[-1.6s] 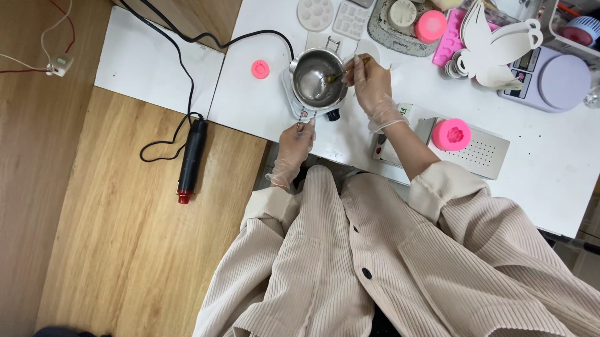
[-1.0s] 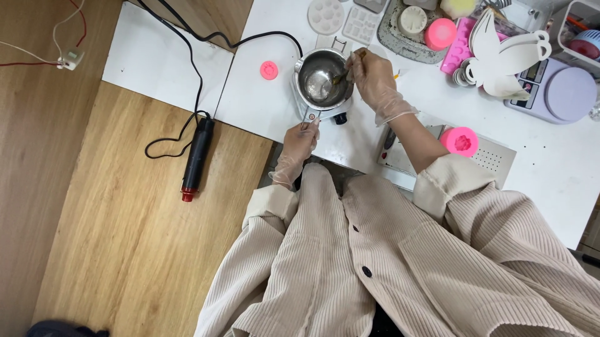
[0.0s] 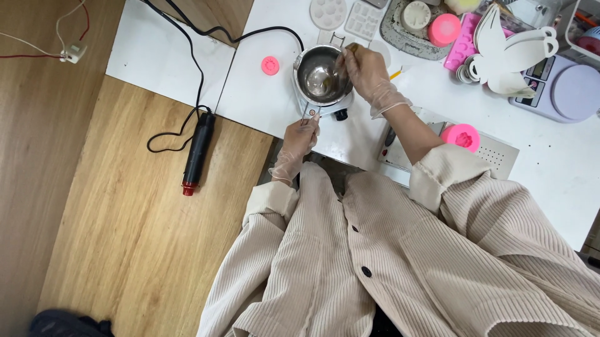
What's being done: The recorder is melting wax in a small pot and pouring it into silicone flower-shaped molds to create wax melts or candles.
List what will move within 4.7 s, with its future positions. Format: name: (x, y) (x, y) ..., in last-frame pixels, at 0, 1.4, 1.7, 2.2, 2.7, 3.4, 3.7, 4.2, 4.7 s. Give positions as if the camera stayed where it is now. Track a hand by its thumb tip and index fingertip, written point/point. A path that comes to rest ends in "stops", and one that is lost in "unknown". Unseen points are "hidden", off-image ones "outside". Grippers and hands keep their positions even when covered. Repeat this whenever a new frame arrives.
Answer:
steel melting pot: (323, 76) (326, 74) (326, 73) (326, 75) (324, 74) (318, 78) (320, 77) (375, 79) (479, 111)
gold stirring spoon: (341, 64) (345, 60) (334, 73) (337, 67) (338, 71) (332, 80) (332, 80) (374, 86) (462, 116)
left hand: (318, 115)/(316, 133) (320, 114)/(317, 132) (320, 113)/(316, 131) (318, 114)/(315, 133) (318, 114)/(315, 132) (310, 119)/(308, 136) (311, 119)/(308, 136) (351, 133)/(343, 154) (446, 162)/(432, 174)
right hand: (344, 49)/(341, 63) (351, 45)/(346, 61) (342, 56)/(338, 71) (342, 52)/(340, 69) (349, 53)/(350, 55) (341, 115)/(324, 119) (335, 119)/(333, 119) (408, 130)/(402, 118) (535, 118)/(527, 109)

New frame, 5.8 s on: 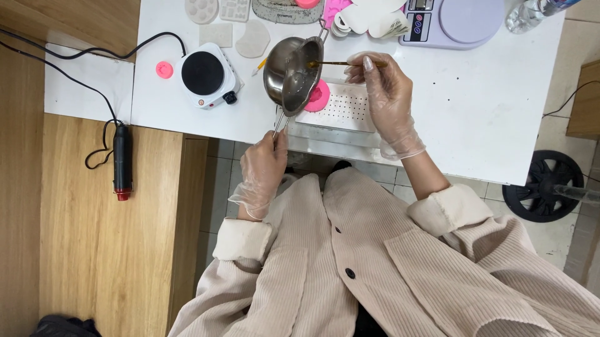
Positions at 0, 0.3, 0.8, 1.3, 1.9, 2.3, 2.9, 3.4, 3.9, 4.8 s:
steel melting pot: (293, 75) (297, 75) (306, 78) (309, 78) (306, 80) (309, 81) (308, 80) (310, 78) (307, 77) (298, 80)
gold stirring spoon: (347, 64) (347, 64) (347, 67) (348, 57) (342, 67) (341, 58) (344, 63) (348, 72) (352, 65) (324, 80)
right hand: (365, 65)/(354, 61) (368, 67)/(358, 63) (370, 71)/(358, 66) (371, 55)/(357, 57) (366, 52)/(353, 64) (365, 50)/(349, 58) (370, 52)/(354, 61) (374, 62)/(359, 70) (386, 54)/(366, 62) (335, 95)/(326, 87)

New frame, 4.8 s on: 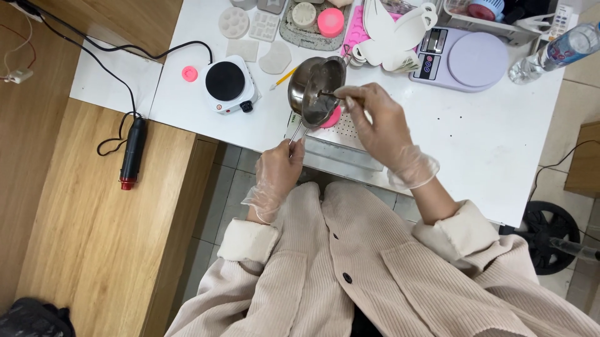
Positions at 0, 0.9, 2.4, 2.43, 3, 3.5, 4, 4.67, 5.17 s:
steel melting pot: (316, 91) (302, 88) (146, 171) (141, 176) (69, 237) (81, 232) (82, 236) (84, 195) (212, 157)
gold stirring spoon: (339, 95) (314, 102) (123, 220) (123, 221) (103, 269) (112, 270) (110, 276) (109, 252) (204, 221)
black heat gun with red nozzle: (132, 153) (132, 153) (132, 153) (132, 153) (132, 153) (142, 168) (121, 163) (148, 58) (200, 48)
left hand: (302, 142)/(294, 155) (303, 144)/(298, 153) (184, 224)/(168, 225) (179, 226)/(163, 228) (85, 278)/(125, 269) (95, 278)/(129, 269) (91, 283)/(130, 274) (88, 255)/(128, 259) (185, 212)/(217, 238)
right hand: (347, 102)/(340, 95) (323, 116)/(316, 104) (118, 245)/(119, 243) (115, 248)/(116, 247) (148, 132)/(162, 133) (156, 154)/(172, 145) (141, 142)/(151, 138) (130, 34)/(159, 25) unknown

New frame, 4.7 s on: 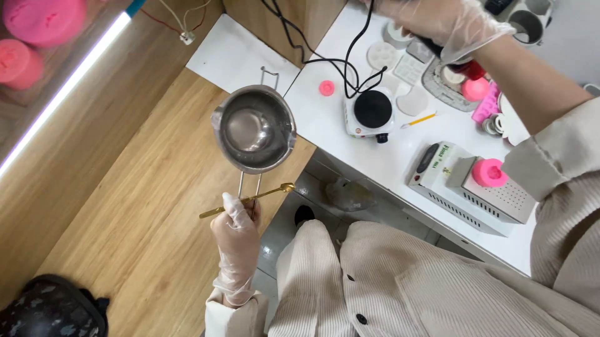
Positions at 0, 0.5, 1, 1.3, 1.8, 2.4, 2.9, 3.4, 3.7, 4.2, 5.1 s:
steel melting pot: (254, 129) (432, 157) (494, 146) (501, 148) (487, 146) (491, 142) stops
gold stirring spoon: (247, 200) (389, 211) (464, 190) (473, 193) (463, 193) stops
black heat gun with red nozzle: (448, 51) (530, 74) outside outside outside outside outside outside outside outside outside
left hand: (228, 194)/(257, 216) (382, 196)/(385, 232) (462, 181)/(455, 213) (472, 181)/(468, 213) (464, 183)/(455, 213) (468, 179)/(459, 210) (465, 180)/(458, 213) (465, 181)/(454, 209) stops

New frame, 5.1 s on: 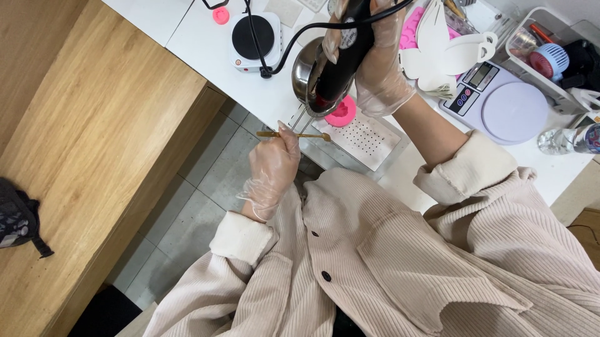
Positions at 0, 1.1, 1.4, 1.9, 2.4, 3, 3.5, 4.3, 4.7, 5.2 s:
black heat gun with red nozzle: (344, 52) (373, 37) (377, 39) (369, 44) (368, 45) (368, 46) (367, 49) stops
right hand: (387, 13)/(342, 25) (410, 31)/(364, 21) (401, 28)/(365, 23) (412, 32)/(367, 24) (414, 20)/(369, 18) (415, 22)/(370, 16) (414, 20)/(366, 22) (412, 26)/(366, 22) (415, 19)/(367, 24) (409, 21)/(367, 23)

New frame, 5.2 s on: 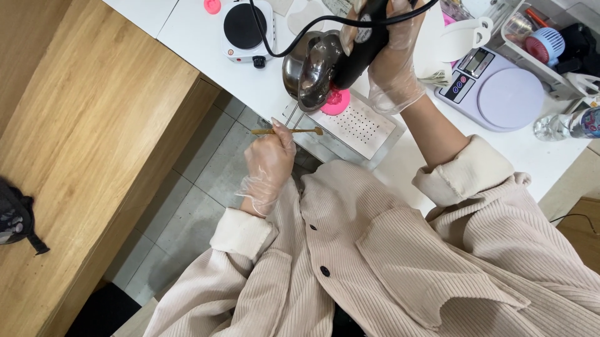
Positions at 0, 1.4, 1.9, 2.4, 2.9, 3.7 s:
right hand: (404, 11)/(362, 15) (414, 15)/(368, 16) (418, 19)/(373, 20) (425, 19)/(376, 19) (419, 18)/(374, 21) (428, 11)/(363, 27)

